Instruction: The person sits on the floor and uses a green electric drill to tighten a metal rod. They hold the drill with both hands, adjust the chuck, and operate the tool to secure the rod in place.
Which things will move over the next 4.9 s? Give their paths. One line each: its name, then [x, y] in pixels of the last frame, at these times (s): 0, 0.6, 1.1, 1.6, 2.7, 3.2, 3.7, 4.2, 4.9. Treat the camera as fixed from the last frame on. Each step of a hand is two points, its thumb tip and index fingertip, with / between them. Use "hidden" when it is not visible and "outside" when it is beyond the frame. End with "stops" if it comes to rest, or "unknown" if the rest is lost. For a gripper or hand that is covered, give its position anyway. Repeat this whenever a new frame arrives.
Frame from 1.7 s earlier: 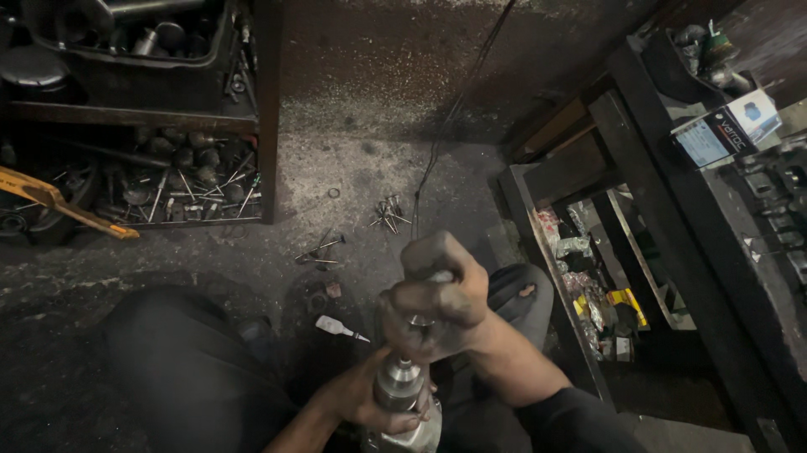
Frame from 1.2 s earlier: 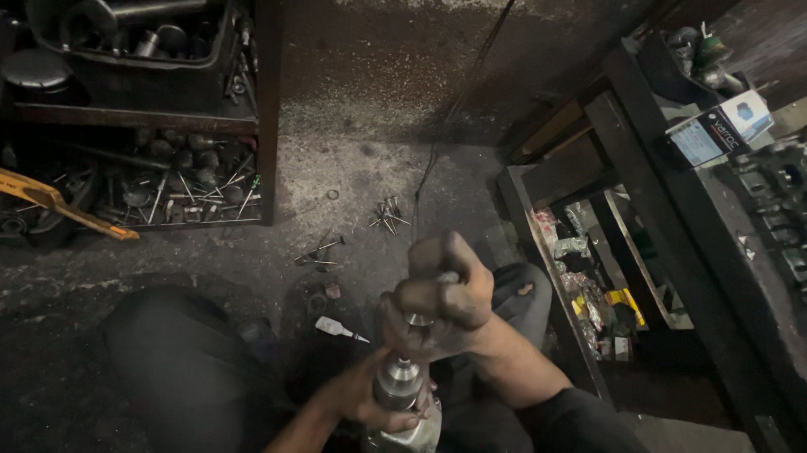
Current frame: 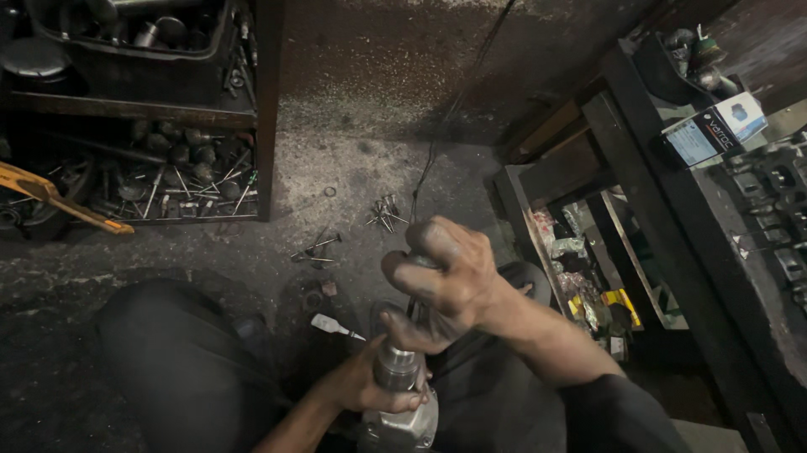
green electric drill: [398, 409] [410, 413] [402, 413] [402, 410] [400, 399] [388, 369] [400, 366] [393, 378] [405, 376]
metal engine valve rod: [412, 306] [432, 316] [418, 315] [410, 315] [392, 287] [313, 266] [331, 261] [373, 247] [393, 243]
small pink and green sandpaper piece: [329, 288] [329, 288] [329, 288] [329, 288] [329, 288] [329, 288] [342, 257] [357, 219] [420, 235]
left hand: [415, 405]/[419, 381] [416, 431]/[432, 397] [415, 424]/[421, 401] [410, 419]/[421, 387] [409, 398]/[417, 374] [377, 378]/[382, 354] [391, 362]/[390, 344] [393, 346]/[397, 333] [403, 336]/[407, 326]
right hand: [384, 305]/[398, 269] [388, 320]/[422, 258] [387, 290]/[457, 256] [380, 287]/[404, 282] [418, 240]/[429, 211] [363, 286]/[364, 287] [341, 280]/[341, 274] [351, 217]/[347, 206] [427, 228]/[383, 222]

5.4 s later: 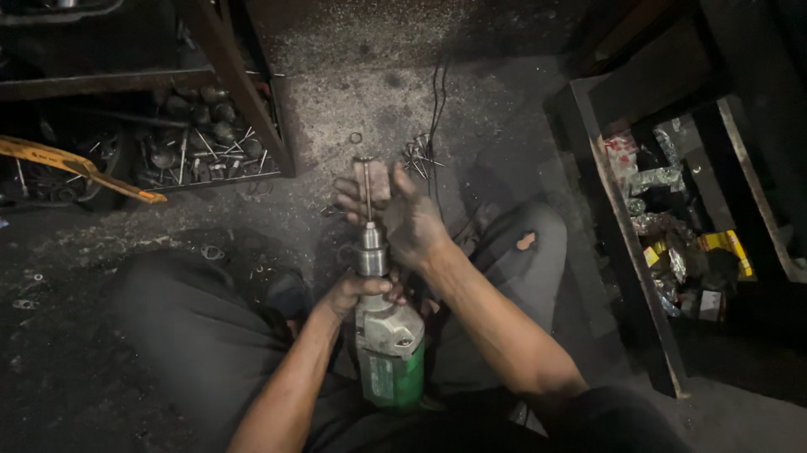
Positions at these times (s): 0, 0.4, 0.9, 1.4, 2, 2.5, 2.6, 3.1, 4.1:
metal engine valve rod: [367, 187] [371, 189] [369, 187] [366, 188] [363, 193] [365, 191] [365, 190] [374, 184] [387, 192]
small pink and green sandpaper piece: [373, 180] [371, 182] [352, 184] [349, 201] [343, 199] [343, 192] [352, 185] [350, 179] [342, 175]
left hand: [385, 285]/[395, 278] [388, 283]/[398, 279] [387, 281]/[399, 278] [389, 285]/[399, 279] [386, 290]/[396, 287] [388, 284]/[402, 275] [388, 283]/[401, 275] [395, 277]/[406, 275] [408, 285]/[412, 284]
right hand: [399, 164]/[357, 168] [381, 178]/[365, 174] [363, 167]/[357, 183] [363, 183]/[357, 188] [360, 183]/[353, 191] [361, 169]/[349, 179] [373, 172]/[352, 176] [371, 160]/[362, 165] [356, 165]/[361, 169]

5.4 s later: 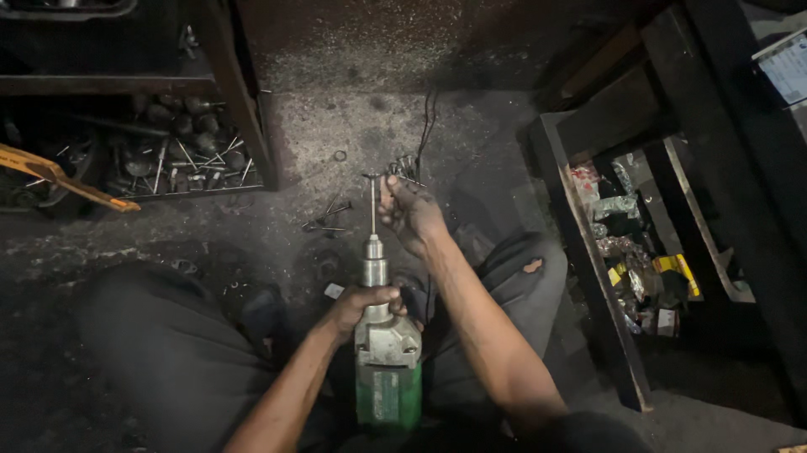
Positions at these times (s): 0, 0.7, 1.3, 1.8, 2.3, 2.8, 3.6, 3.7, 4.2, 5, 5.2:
small pink and green sandpaper piece: [386, 193] [382, 196] [376, 204] [378, 195] [378, 195] [377, 191] [376, 189] [375, 187] [384, 187] [377, 181] [374, 179]
right hand: [393, 181]/[384, 181] [382, 190]/[372, 187] [384, 199]/[371, 198] [389, 185]/[375, 192] [383, 191]/[375, 190] [379, 185]/[376, 186] [377, 188]/[371, 189] [376, 187]/[372, 190] [402, 177]/[384, 181] [385, 183]/[373, 173] [383, 182]/[371, 174]

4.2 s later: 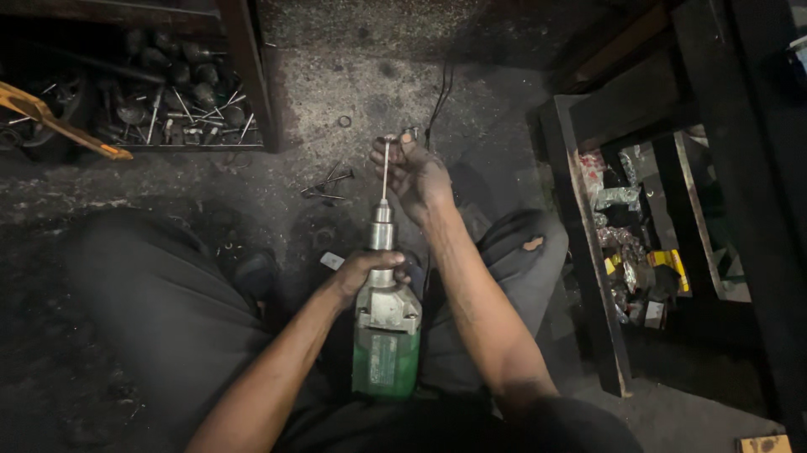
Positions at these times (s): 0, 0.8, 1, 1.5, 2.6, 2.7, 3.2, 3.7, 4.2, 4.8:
green electric drill: [386, 312] [388, 312] [386, 313] [386, 311] [386, 316] [386, 315] [387, 313] [386, 313] [387, 324] [368, 393]
metal engine valve rod: [386, 169] [382, 170] [379, 169] [380, 170] [381, 174] [381, 175] [381, 170] [384, 173] [388, 178] [379, 295]
small pink and green sandpaper piece: [391, 150] [385, 141] [381, 139] [380, 143] [381, 144] [379, 145] [380, 136] hidden hidden hidden
left hand: [397, 257]/[401, 264] [395, 258]/[401, 265] [395, 259]/[400, 263] [395, 257]/[401, 261] [396, 262]/[401, 265] [397, 260]/[401, 264] [396, 259]/[403, 263] [400, 263]/[405, 265] [404, 271]/[409, 275] [379, 406]/[417, 339]
right hand: [410, 140]/[391, 144] [393, 144]/[381, 133] [390, 143]/[379, 134] [390, 142]/[380, 135] [386, 145]/[378, 128] [382, 146]/[375, 132] [386, 138]/[377, 128] [372, 149]/[382, 141] [367, 143]/[388, 142] [301, 344]/[317, 273]

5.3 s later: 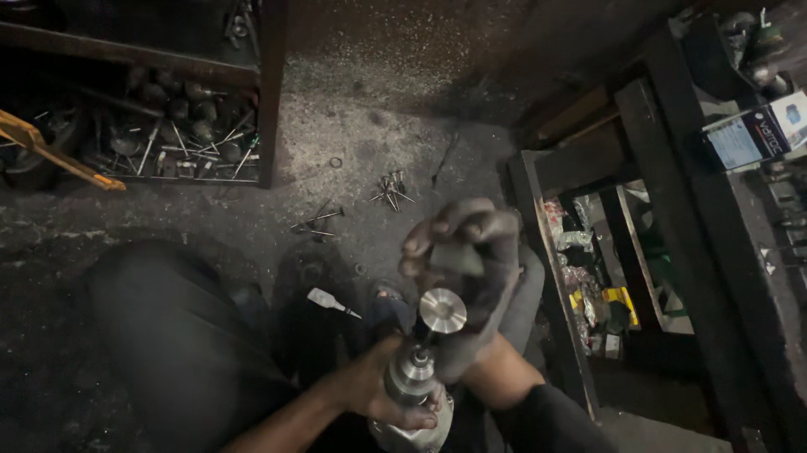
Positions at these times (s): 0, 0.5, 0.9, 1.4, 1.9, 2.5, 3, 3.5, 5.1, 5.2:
green electric drill: [412, 413] [415, 423] [415, 422] [410, 409] [369, 335] [368, 313] [323, 346] [373, 349] [398, 348] [396, 340]
metal engine valve rod: [439, 315] [436, 346] [428, 344] [413, 295] [285, 196] [234, 198] [290, 191] [339, 184] hidden hidden
left hand: [432, 431]/[435, 401] [431, 439]/[451, 392] [425, 438]/[449, 395] [427, 415]/[432, 370] [346, 262]/[339, 261] [329, 266]/[318, 243] [255, 229]/[251, 228] [314, 227]/[368, 247] [368, 292]/[395, 295] [382, 299]/[394, 293]
right hand: [447, 310]/[459, 250] [421, 347]/[443, 310] [425, 352]/[453, 339] [456, 306]/[467, 276] [453, 409]/[435, 370] [453, 352]/[434, 330] [439, 365]/[424, 332] [456, 397]/[437, 348] [483, 177]/[476, 149] [420, 200]/[409, 182]

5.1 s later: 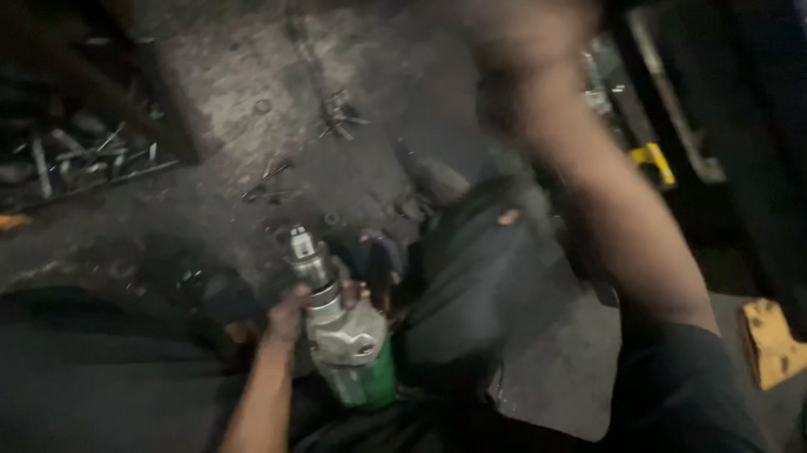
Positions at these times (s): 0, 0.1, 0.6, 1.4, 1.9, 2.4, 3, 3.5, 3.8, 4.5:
green electric drill: [345, 337] [343, 328] [310, 300] [303, 326] [325, 370] [319, 383] [342, 358] [336, 338] [339, 315] [333, 312]
dark-headed engine valve rod: [277, 172] [277, 172] [267, 173] [224, 174] [233, 269] [250, 267] [264, 257] [278, 185] [264, 170] [209, 178]
thin flat metal blade: hidden hidden hidden [241, 179] hidden hidden hidden hidden [500, 292] hidden
left hand: [294, 286]/[338, 272] [314, 289]/[337, 269] [293, 280]/[305, 265] [305, 291]/[320, 261] [325, 326]/[354, 260] [310, 342]/[350, 273] [285, 264]/[358, 267] [284, 249]/[336, 241] [276, 225]/[315, 229] [285, 242]/[298, 239]
right hand: [406, 99]/[383, 58] [341, 145]/[322, 123] [314, 164]/[312, 161] [257, 145]/[208, 149] [304, 206]/[256, 212] [306, 216]/[267, 219] [310, 229]/[272, 224] [416, 278]/[413, 239] [439, 344]/[457, 299] [424, 362]/[394, 335]

